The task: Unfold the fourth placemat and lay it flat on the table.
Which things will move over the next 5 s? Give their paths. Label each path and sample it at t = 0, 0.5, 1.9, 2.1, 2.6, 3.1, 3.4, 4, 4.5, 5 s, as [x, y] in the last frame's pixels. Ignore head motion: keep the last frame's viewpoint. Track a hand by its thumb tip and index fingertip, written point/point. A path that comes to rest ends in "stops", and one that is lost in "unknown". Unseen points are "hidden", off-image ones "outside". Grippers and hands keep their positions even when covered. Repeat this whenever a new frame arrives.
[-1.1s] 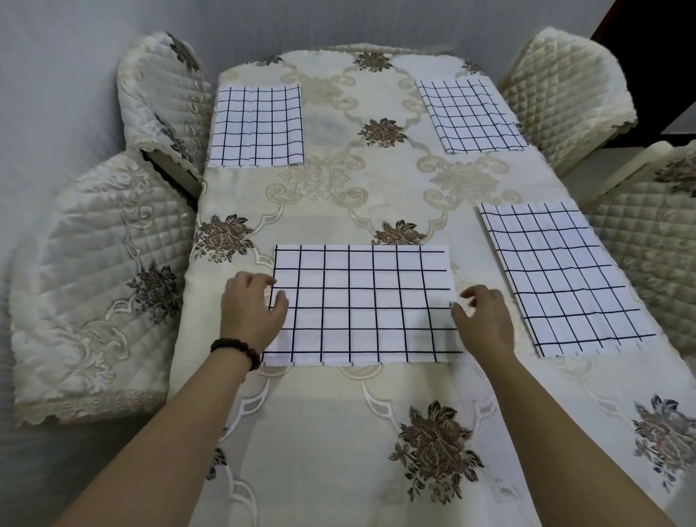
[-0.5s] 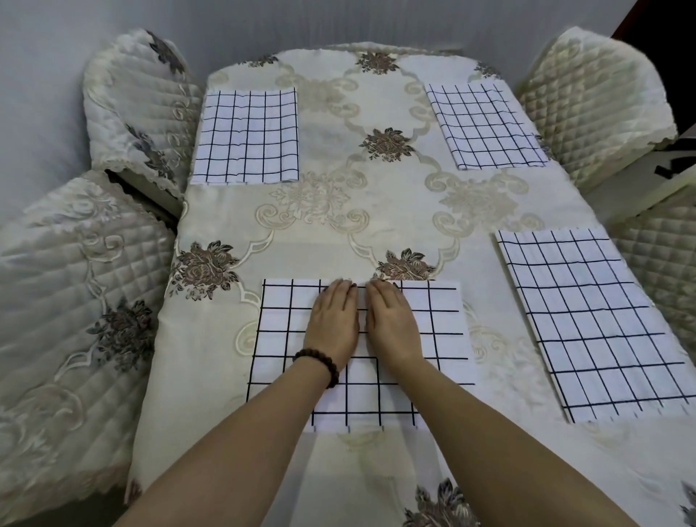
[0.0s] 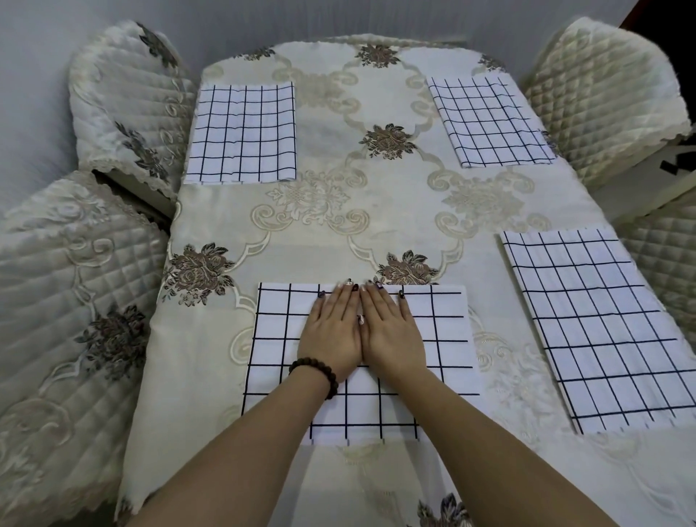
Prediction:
white grid-patterned placemat: [362, 359] [362, 359] [362, 359] [362, 359] [366, 360] [359, 369] [359, 367] [344, 356] [276, 334] [251, 311]
left hand: [357, 319]/[351, 283] [299, 314]/[269, 280] [286, 368]/[255, 329] [245, 399]/[211, 373] [266, 429]/[263, 442] [266, 440]/[262, 444] [293, 437]/[305, 442] [270, 386]/[271, 383] [208, 305]/[219, 300] [188, 285]/[166, 245]
right hand: [363, 317]/[365, 287] [415, 314]/[438, 280] [419, 371]/[439, 322] [422, 327]/[429, 291] [404, 303]/[403, 281] [393, 298]/[397, 293] [392, 296]/[398, 297] [393, 305]/[394, 302] [338, 330]/[341, 325] [315, 325]/[316, 321]

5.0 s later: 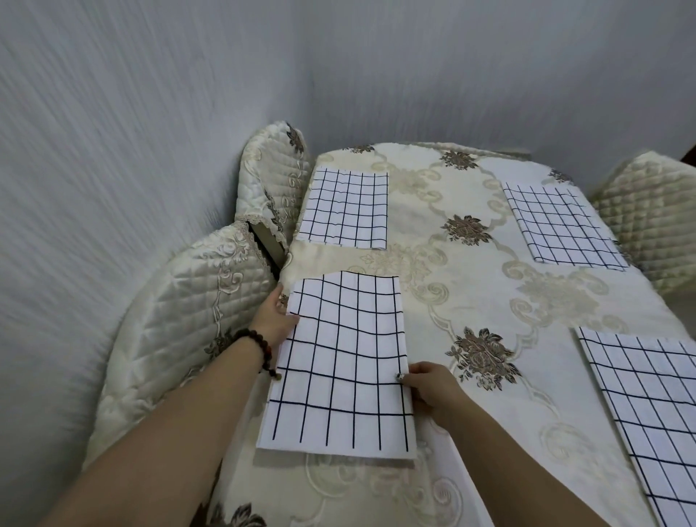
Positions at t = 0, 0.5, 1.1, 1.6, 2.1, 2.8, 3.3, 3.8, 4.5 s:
white grid-patterned placemat: [343, 355] [330, 353] [332, 358] [331, 359] [331, 350] [337, 358] [335, 356] [333, 362] [331, 366]
left hand: [297, 322]/[285, 286] [276, 320]/[282, 268] [288, 333]/[301, 301] [279, 294]/[276, 288] [289, 272]/[292, 272] [270, 299]/[275, 293] [259, 368]/[264, 371] [275, 401]/[264, 401] [275, 371]/[265, 359]
right hand: [397, 380]/[399, 377] [384, 376]/[385, 372] [386, 376]/[385, 375] [387, 336]/[388, 346] [387, 303]/[388, 300] [393, 300]/[395, 316] [411, 356]/[408, 364] [391, 394]/[388, 396] [391, 370]/[399, 358]

